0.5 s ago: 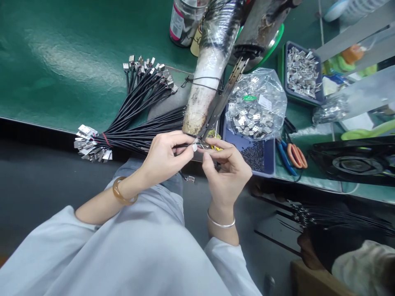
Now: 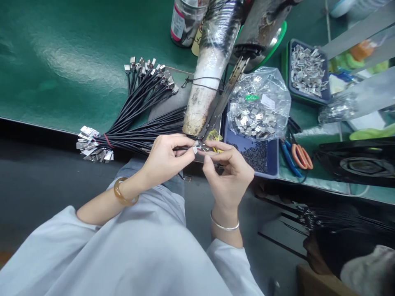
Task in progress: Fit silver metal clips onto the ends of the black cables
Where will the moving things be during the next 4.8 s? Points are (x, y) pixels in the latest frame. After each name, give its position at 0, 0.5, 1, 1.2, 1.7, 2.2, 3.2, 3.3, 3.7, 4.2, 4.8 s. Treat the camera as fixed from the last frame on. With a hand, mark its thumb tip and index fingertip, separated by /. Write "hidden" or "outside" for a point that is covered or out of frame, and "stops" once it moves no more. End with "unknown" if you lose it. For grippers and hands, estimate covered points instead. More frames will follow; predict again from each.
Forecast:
black cable: (182, 148) (182, 147) (181, 151) (182, 151) (182, 148) (183, 149) (178, 181) (164, 195) (177, 158) (182, 157) (182, 160)
silver metal clip: (206, 148) (205, 145) (203, 151) (204, 150) (204, 149) (205, 149) (204, 173) (205, 180) (200, 155) stops
left hand: (193, 149)/(197, 157) (192, 148)/(193, 160) (190, 152)/(194, 157) (190, 151)/(194, 160) (191, 150)/(195, 159) (193, 149)/(199, 155) (191, 169)/(196, 176) (190, 173)/(196, 182) (187, 158)/(185, 166) (187, 157)/(184, 165) (188, 159)/(187, 167)
right hand: (203, 155)/(205, 162) (203, 153)/(204, 160) (203, 155)/(205, 160) (201, 154)/(204, 160) (202, 155)/(201, 160) (202, 152)/(201, 158) (233, 147)/(240, 152) unknown

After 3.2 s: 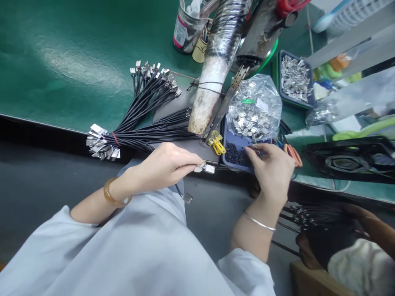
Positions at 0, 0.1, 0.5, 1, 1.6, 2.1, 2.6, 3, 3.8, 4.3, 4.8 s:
black cable: (185, 177) (173, 190) (183, 156) (188, 155) (187, 157) (183, 156) (188, 149) (190, 147) (188, 162) hidden hidden
silver metal clip: (210, 169) (211, 175) (206, 152) (207, 152) (207, 153) (206, 157) (212, 150) (211, 144) (204, 163) hidden hidden
black cable: hidden hidden hidden hidden hidden hidden hidden hidden hidden (174, 137) (175, 167)
left hand: (197, 165)/(202, 172) (197, 169)/(202, 177) (193, 155)/(191, 163) (193, 155)/(190, 162) (193, 156)/(192, 164) (196, 157)/(199, 164) (198, 149)/(201, 156) (197, 145)/(202, 153) (193, 161)/(196, 167) (181, 137)/(180, 144) (196, 173)/(193, 179)

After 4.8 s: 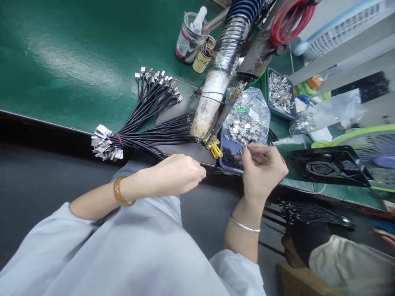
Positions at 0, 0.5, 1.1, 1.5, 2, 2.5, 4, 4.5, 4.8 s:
black cable: (176, 169) (186, 156) (186, 158) (186, 154) (187, 152) (188, 147) (190, 146) (189, 150) (190, 150)
silver metal clip: (245, 146) (205, 152) (203, 154) (213, 152) (208, 152) (210, 144) (211, 147) (210, 150) (210, 151)
left hand: (196, 174)/(193, 181) (199, 157)/(198, 162) (200, 162)/(196, 169) (197, 160)/(196, 163) (200, 157)/(198, 160) (202, 148)/(202, 153) (202, 148)/(206, 151) (201, 152)/(202, 153) (201, 153)/(202, 153)
right hand: (240, 146)/(246, 153) (205, 156)/(204, 156) (202, 158)/(200, 158) (218, 158)/(215, 158) (208, 159)/(209, 159) (206, 155)/(205, 158) (209, 152)/(208, 156) (209, 155)/(209, 159) (208, 154)/(207, 159)

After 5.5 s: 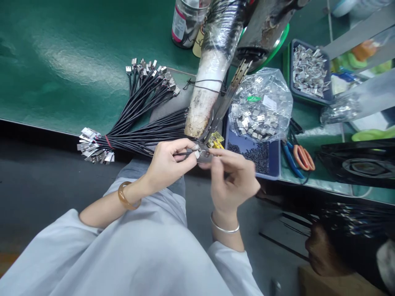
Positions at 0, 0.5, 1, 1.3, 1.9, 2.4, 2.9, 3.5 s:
black cable: (183, 153) (180, 163) (180, 172) (185, 163) (184, 158) (184, 160) (183, 160) (184, 167)
silver metal clip: (205, 154) (205, 166) (208, 176) (202, 160) (206, 154) (205, 154) (204, 155) (205, 163)
left hand: (195, 155)/(197, 155) (192, 167)/(192, 171) (187, 175)/(187, 186) (191, 165)/(189, 173) (195, 160)/(187, 165) (193, 160)/(185, 166) (192, 160)/(186, 166) (194, 164)/(196, 172)
right hand: (212, 160)/(213, 161) (219, 157)/(217, 163) (226, 135)/(227, 136) (229, 143)/(233, 146) (208, 157)/(212, 159) (204, 158)/(206, 160) (203, 159)/(206, 161) (209, 156)/(209, 155)

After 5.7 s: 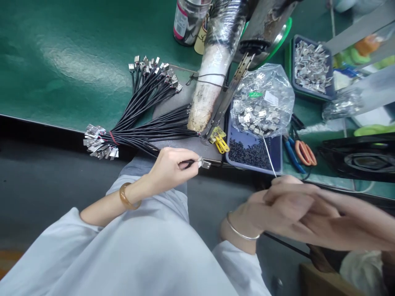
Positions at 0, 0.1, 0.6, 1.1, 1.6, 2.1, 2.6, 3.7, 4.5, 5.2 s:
black cable: hidden hidden (174, 136) (173, 169) (181, 157) (182, 151) (186, 151) (186, 143) stops
silver metal clip: hidden hidden hidden (258, 137) (201, 151) (205, 147) (207, 152) (209, 140) (210, 144) (210, 144)
left hand: (195, 161)/(199, 167) (193, 162)/(195, 168) (180, 137)/(182, 142) (190, 179)/(186, 183) (209, 160)/(193, 168) (198, 153)/(193, 159) (200, 155)/(197, 157) (205, 141)/(203, 148) (199, 145)/(204, 149) (199, 145)/(205, 150)
right hand: (257, 168)/(245, 169) (271, 165)/(263, 163) (239, 131)/(245, 132) (255, 138)/(259, 142) (203, 154)/(200, 154) (202, 156)/(200, 156) (212, 158)/(214, 160) (206, 148)/(204, 153) (207, 146)/(207, 154) (208, 150)/(208, 157)

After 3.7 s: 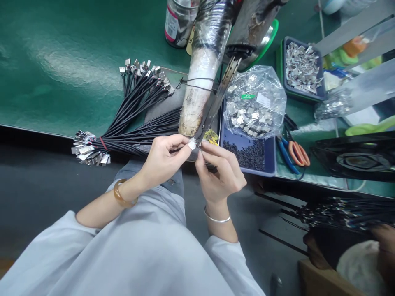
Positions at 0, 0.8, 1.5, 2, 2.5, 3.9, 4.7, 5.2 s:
black cable: (178, 148) (179, 150) (180, 150) (176, 152) (178, 148) (174, 156) (176, 156) (177, 153)
silver metal clip: (201, 145) (202, 148) (202, 149) (201, 149) (201, 146) (197, 153) (197, 155) (197, 150)
left hand: (196, 145)/(195, 153) (191, 149)/(197, 153) (191, 150)/(198, 154) (191, 152)/(193, 153) (191, 148)/(195, 150) (186, 157)/(184, 158) (191, 160)/(186, 163) (191, 153)/(195, 159)
right hand: (198, 152)/(196, 158) (200, 151)/(200, 159) (200, 155)/(200, 162) (198, 154)/(199, 160) (198, 147)/(198, 155) (201, 154)/(201, 157) (198, 150)/(197, 164) (239, 165)/(243, 155)

